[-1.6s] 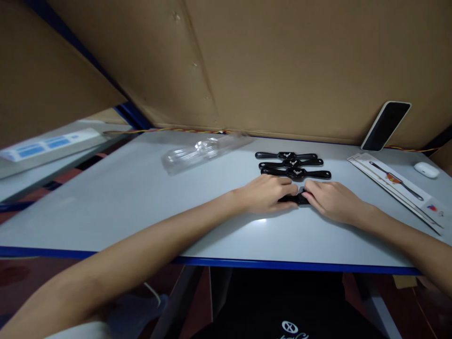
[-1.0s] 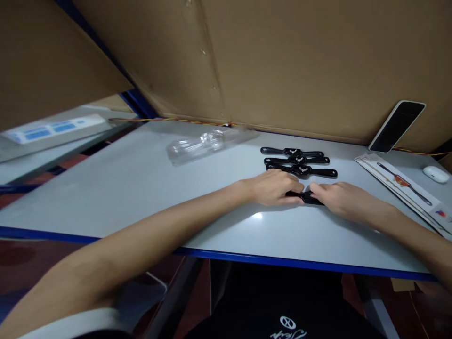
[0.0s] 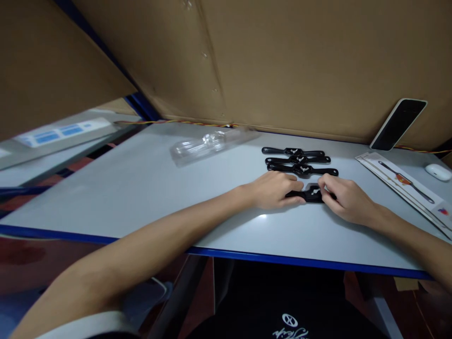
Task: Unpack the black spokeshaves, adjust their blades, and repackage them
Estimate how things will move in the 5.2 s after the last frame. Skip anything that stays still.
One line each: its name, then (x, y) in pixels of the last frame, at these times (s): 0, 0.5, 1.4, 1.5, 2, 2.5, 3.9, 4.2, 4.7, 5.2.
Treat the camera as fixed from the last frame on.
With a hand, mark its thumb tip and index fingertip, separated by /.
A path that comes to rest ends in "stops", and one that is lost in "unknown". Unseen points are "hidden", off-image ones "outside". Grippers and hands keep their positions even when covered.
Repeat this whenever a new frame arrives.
right hand: (325, 192)/(324, 195) (328, 197)/(319, 194) (321, 188)/(319, 191) (321, 191)/(320, 195) (320, 200)/(308, 196) (319, 197)/(317, 198) (324, 196)/(319, 198) (323, 195)/(313, 192) (322, 202)/(314, 204) (323, 197)/(321, 203)

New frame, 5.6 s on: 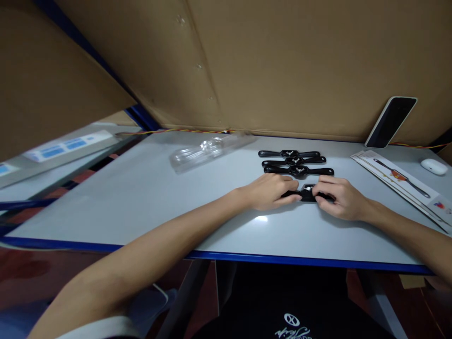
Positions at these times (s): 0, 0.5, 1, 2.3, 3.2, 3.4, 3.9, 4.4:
black blade cap with blade: hidden hidden (309, 190) (309, 189) (315, 182) (332, 163) (342, 166) hidden
small silver thumbscrew: (309, 188) (307, 193) (312, 188) hidden hidden (325, 181) stops
left hand: (301, 197)/(289, 197) (299, 197)/(289, 197) (299, 197)/(289, 197) (298, 196)/(299, 190) (298, 197)/(306, 174) (297, 196)/(305, 172) (297, 197)/(302, 188) (297, 197)/(301, 189)
right hand: (318, 195)/(317, 201) (312, 195)/(304, 192) (315, 188)/(310, 189) (313, 192)/(313, 188) (322, 180)/(312, 177) (338, 162)/(328, 159) (345, 164)/(338, 160) (331, 179)/(323, 180)

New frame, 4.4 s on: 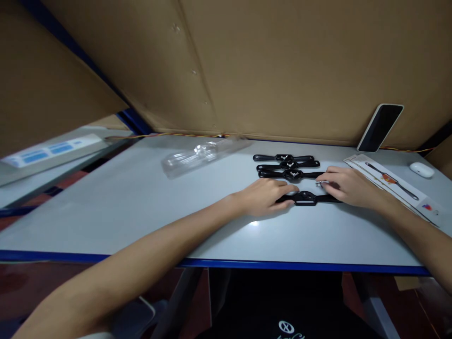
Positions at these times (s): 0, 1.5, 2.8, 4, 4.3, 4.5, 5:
black spokeshave: (305, 198) (302, 200) (304, 216) stops
black spokeshave: (293, 175) (293, 175) (301, 199) (299, 198) (299, 198) (301, 196) (300, 193)
small silver thumbscrew: (320, 183) hidden hidden (345, 181) stops
left hand: (292, 201)/(296, 192) (287, 203)/(280, 205) (288, 194)/(293, 192) (291, 197)/(296, 198) (290, 198)/(296, 199) (291, 196)/(297, 194) (288, 193)/(291, 187)
right hand: (325, 182)/(318, 184) (324, 184)/(310, 173) (312, 197)/(302, 195) (305, 199)/(295, 200) (305, 199)/(295, 203) (310, 195)/(305, 208) (308, 199)/(301, 193)

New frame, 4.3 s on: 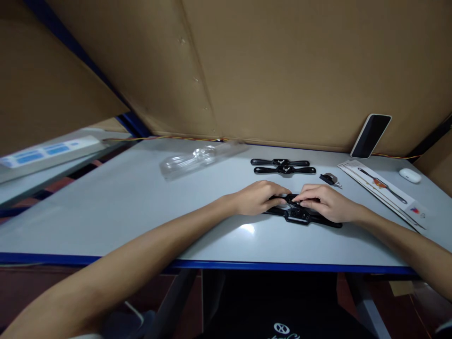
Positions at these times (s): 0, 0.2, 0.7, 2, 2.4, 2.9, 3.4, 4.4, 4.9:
black spokeshave: (298, 217) (298, 217) (298, 217) (298, 217) (287, 240) (284, 241) (284, 241) (297, 219) (300, 221)
black spokeshave: (294, 201) (296, 199) (295, 197) (293, 198) (291, 199) (298, 206) (307, 211) (316, 210) (304, 203)
black spokeshave: (285, 169) (285, 169) (285, 169) (285, 169) (290, 171) (295, 171) stops
left hand: (286, 201)/(292, 202) (286, 199)/(293, 198) (284, 197)/(287, 190) (273, 208)/(296, 190) (274, 207)/(296, 187) (274, 206)/(297, 186) (273, 203)/(287, 204) (273, 198)/(276, 195) (282, 194)/(281, 196)
right hand: (300, 202)/(290, 206) (305, 198)/(300, 211) (302, 202)/(296, 197) (306, 214)/(295, 215) (301, 214)/(292, 217) (306, 225)/(294, 232) (309, 220)/(301, 229) (316, 194)/(322, 195) (306, 202)/(309, 202)

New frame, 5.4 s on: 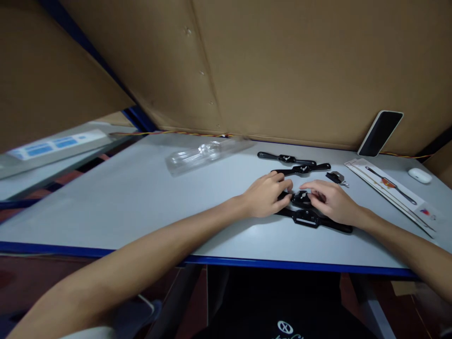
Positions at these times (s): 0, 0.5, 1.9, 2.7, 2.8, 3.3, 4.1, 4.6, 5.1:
left hand: (290, 195)/(288, 194) (293, 200)/(287, 199) (294, 198)/(283, 203) stops
right hand: (310, 195)/(300, 192) (310, 197)/(295, 198) (314, 202)/(304, 203) (314, 204)/(300, 206) (314, 204)/(302, 207) (313, 201)/(304, 203) (310, 202)/(298, 201) (310, 207)/(300, 208) (310, 205)/(304, 206)

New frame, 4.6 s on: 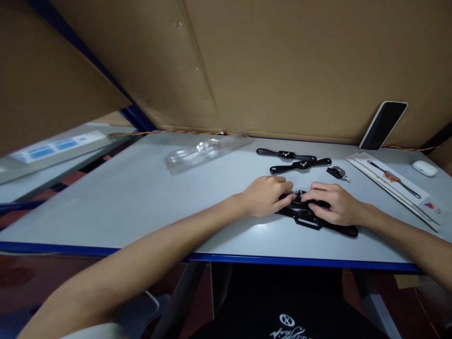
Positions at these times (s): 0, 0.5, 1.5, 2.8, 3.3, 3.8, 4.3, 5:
right hand: (311, 203)/(301, 204) (311, 200)/(304, 202) (309, 202)/(297, 199) (308, 201)/(298, 194) (309, 205)/(304, 205) (308, 201)/(298, 196) (309, 199)/(300, 201) (309, 198)/(304, 201)

